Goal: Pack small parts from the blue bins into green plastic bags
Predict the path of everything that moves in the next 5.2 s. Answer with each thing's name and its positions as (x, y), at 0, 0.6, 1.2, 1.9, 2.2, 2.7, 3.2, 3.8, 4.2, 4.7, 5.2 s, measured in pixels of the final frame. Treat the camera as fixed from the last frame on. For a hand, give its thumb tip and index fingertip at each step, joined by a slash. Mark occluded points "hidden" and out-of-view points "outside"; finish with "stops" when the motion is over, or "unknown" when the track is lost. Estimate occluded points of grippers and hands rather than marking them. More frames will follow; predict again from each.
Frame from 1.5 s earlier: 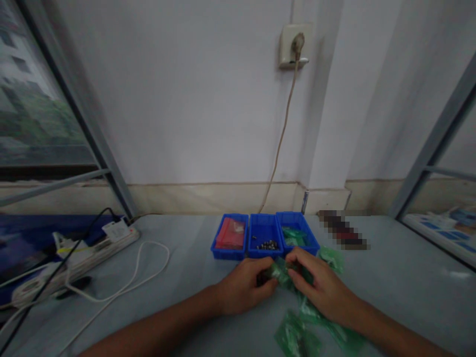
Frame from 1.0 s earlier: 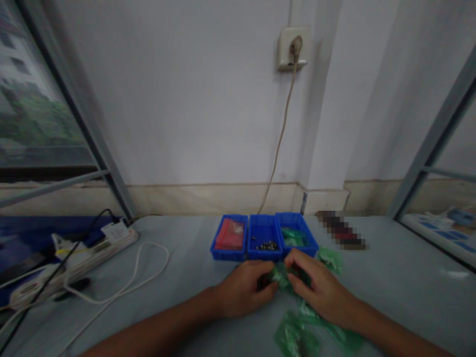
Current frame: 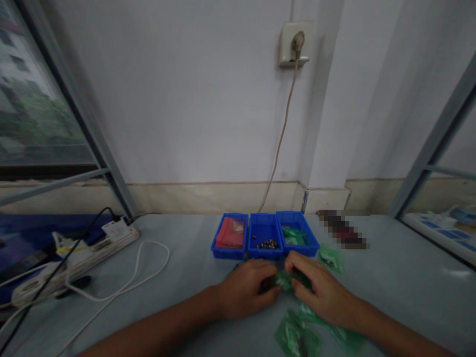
small green plastic bag of parts: (283, 281) (283, 279) (281, 274) (283, 277) (284, 273) (279, 263) (278, 265) (280, 267) (279, 273) (279, 263) (279, 263)
left hand: (278, 292)/(273, 291) (279, 293)/(277, 291) (278, 289)/(272, 291) (279, 292)/(273, 294) (278, 284)/(274, 284) (275, 264)/(273, 274) (277, 273)/(273, 278) (278, 279)/(275, 279) (279, 289)/(273, 286) (277, 272)/(275, 272) (270, 274)/(278, 255)
right hand: (295, 282)/(293, 282) (292, 275)/(289, 278) (289, 271)/(284, 264) (292, 276)/(284, 273) (294, 275)/(283, 270) (289, 268)/(282, 253) (288, 270)/(281, 252) (291, 271)/(280, 254) (289, 276)/(280, 262) (295, 271)/(283, 266) (292, 266)/(283, 266)

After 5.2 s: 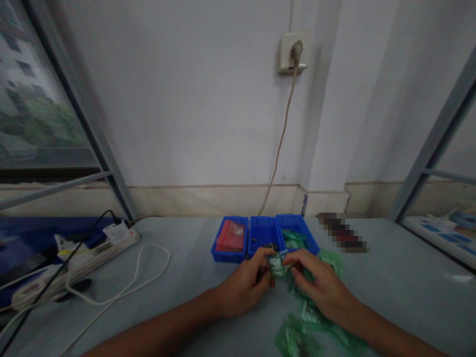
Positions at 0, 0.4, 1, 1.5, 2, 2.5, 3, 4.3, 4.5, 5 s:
small green plastic bag of parts: (279, 266) (279, 265) (280, 272) (279, 269) (279, 269) (280, 272) (281, 273) (281, 277) stops
left hand: (271, 277)/(278, 258) (273, 280)/(278, 253) (280, 283)/(280, 255) (277, 273)/(273, 287) (278, 275)/(273, 290) (279, 279)/(273, 292) (279, 281)/(272, 293) (281, 286)/(272, 293) stops
right hand: (292, 269)/(283, 269) (289, 269)/(283, 267) (289, 273)/(282, 272) (282, 282)/(285, 277) (285, 276)/(281, 270) (287, 270)/(282, 270) (287, 269)/(285, 274) (286, 272)/(286, 280) stops

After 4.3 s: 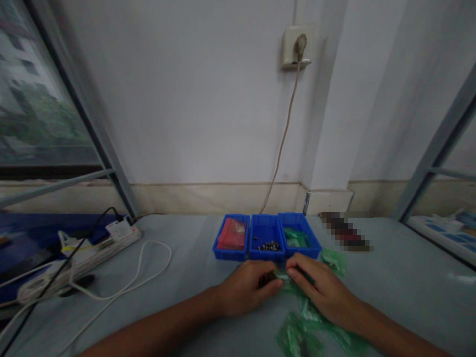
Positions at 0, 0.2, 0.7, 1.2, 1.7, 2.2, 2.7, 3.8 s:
left hand: (282, 284)/(274, 291) (283, 284)/(273, 291) (283, 285)/(275, 290) (284, 295)/(275, 296) (283, 288)/(276, 292) (282, 287)/(276, 291) (282, 289)/(276, 292) (285, 295)/(278, 295)
right hand: (288, 270)/(287, 279) (288, 270)/(288, 279) (288, 271)/(288, 279) (285, 275)/(286, 283) (286, 273)/(287, 281) (286, 273)/(286, 280) (284, 277)/(286, 283) (283, 282)/(285, 287)

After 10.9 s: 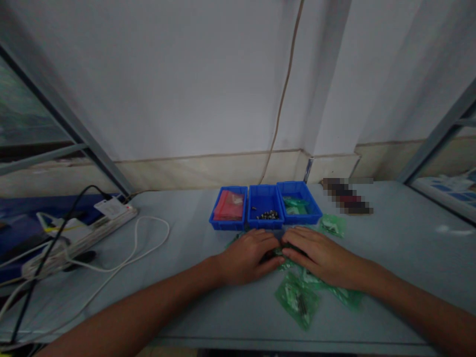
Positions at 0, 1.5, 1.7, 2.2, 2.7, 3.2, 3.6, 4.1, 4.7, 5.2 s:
small green plastic bag of parts: (280, 252) (284, 237) (285, 239) (285, 237) (285, 237) (283, 237) (283, 238) (283, 244) stops
left hand: (284, 265)/(282, 260) (275, 244)/(274, 249) (274, 246)/(274, 249) (272, 245)/(276, 244) (272, 247)/(275, 244) (271, 247)/(277, 241) (270, 249)/(275, 246) (271, 253)/(277, 249) stops
right hand: (283, 254)/(286, 258) (292, 241)/(287, 230) (295, 242)/(284, 237) (297, 245)/(283, 236) (297, 244)/(282, 235) (298, 244)/(282, 235) (298, 245)/(282, 238) (298, 252)/(283, 246) stops

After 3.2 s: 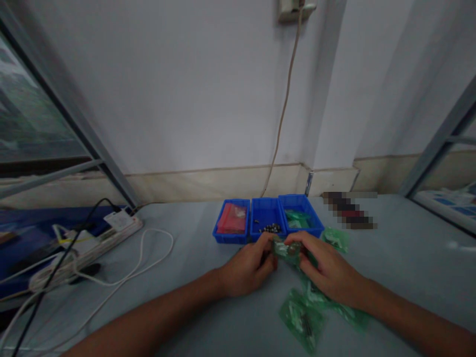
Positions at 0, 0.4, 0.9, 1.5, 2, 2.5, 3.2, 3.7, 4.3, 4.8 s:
small green plastic bag of parts: (286, 249) (286, 251) (285, 256) stops
left hand: (274, 260)/(279, 253) (273, 261)/(277, 258) (273, 266)/(279, 262) stops
right hand: (300, 257)/(284, 248) (301, 258)/(284, 250) (301, 265)/(285, 259) (301, 264)/(285, 258) (300, 264)/(284, 259) (300, 264)/(284, 258) (300, 267)/(286, 262) stops

